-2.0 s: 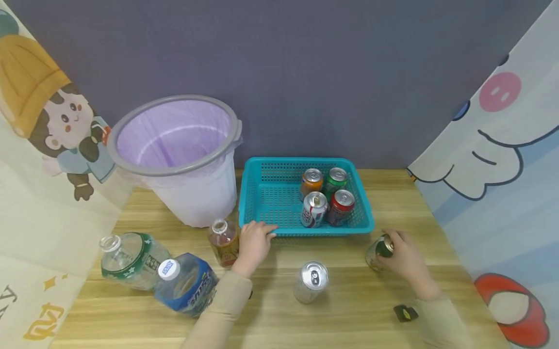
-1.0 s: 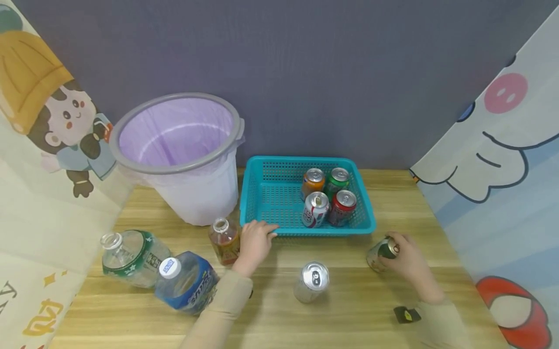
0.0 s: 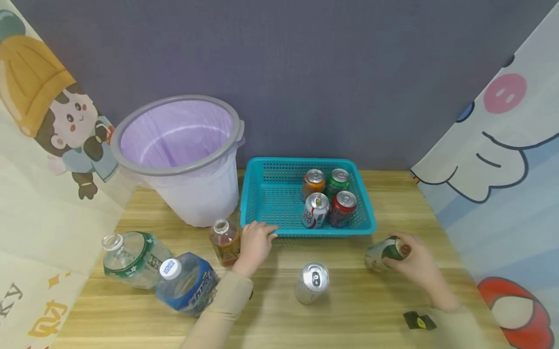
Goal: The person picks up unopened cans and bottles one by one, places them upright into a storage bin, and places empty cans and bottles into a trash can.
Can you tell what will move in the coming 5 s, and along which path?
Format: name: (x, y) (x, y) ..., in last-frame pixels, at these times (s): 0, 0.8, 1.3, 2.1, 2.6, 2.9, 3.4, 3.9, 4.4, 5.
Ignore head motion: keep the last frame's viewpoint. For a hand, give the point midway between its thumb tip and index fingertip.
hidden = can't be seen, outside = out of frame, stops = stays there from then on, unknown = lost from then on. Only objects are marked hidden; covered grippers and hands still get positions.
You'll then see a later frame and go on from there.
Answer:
green and white can with gold top: (386, 254) (377, 239) (361, 226) (329, 211) (311, 198) (301, 191) (293, 186) (290, 187) (290, 187) (283, 190)
right hand: (392, 250) (380, 236) (364, 223) (332, 206) (313, 192) (301, 184) (291, 180) (285, 180) (285, 181) (279, 185)

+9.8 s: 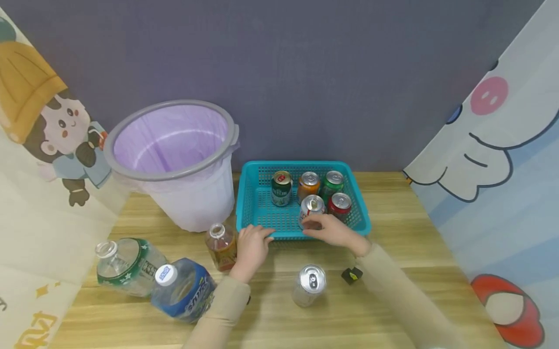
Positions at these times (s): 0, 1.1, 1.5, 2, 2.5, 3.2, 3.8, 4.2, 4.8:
right hand: (304, 230) (310, 239) (306, 255) (302, 274) (305, 290) stops

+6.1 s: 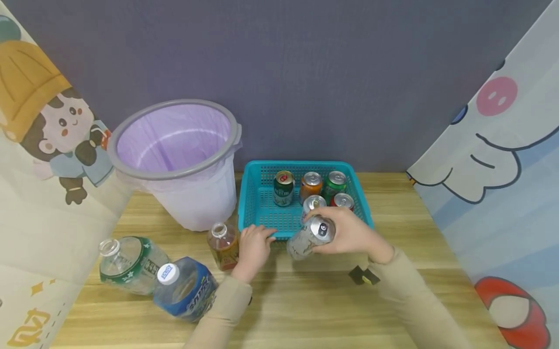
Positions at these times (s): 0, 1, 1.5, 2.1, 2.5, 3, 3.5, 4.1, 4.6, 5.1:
tall silver can: (310, 238) (298, 214) (292, 214) (290, 215) (288, 213) (286, 210) (282, 209) (281, 214) stops
right hand: (312, 237) (300, 213) (293, 211) (289, 212) (287, 207) (283, 200) (280, 200) (290, 203) (297, 216) (298, 224)

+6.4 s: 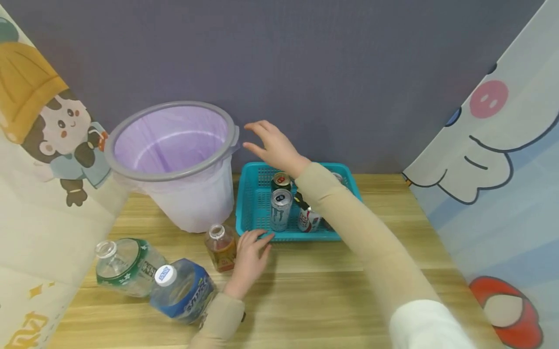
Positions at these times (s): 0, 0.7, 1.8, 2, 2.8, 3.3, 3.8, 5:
left hand: (274, 241) (275, 242) (271, 250) (263, 246) (240, 227) (234, 227) (233, 245) (228, 243)
right hand: (244, 137) (223, 146) unknown

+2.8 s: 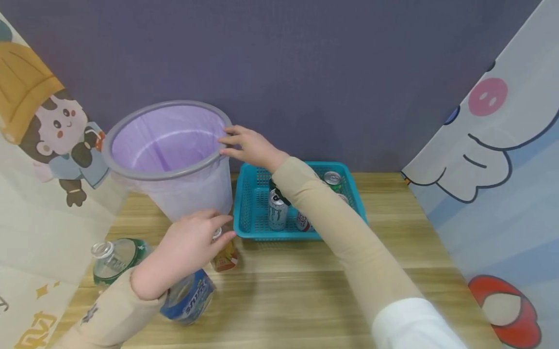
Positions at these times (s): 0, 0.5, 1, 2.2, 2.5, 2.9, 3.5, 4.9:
plastic bottle with gold and red label: (224, 253) (224, 253) (233, 251) (232, 251) (228, 245) (232, 236) (218, 224) (161, 165)
left hand: (234, 227) (228, 227) (227, 245) (223, 243) (222, 234) (217, 222) (173, 207) (93, 166)

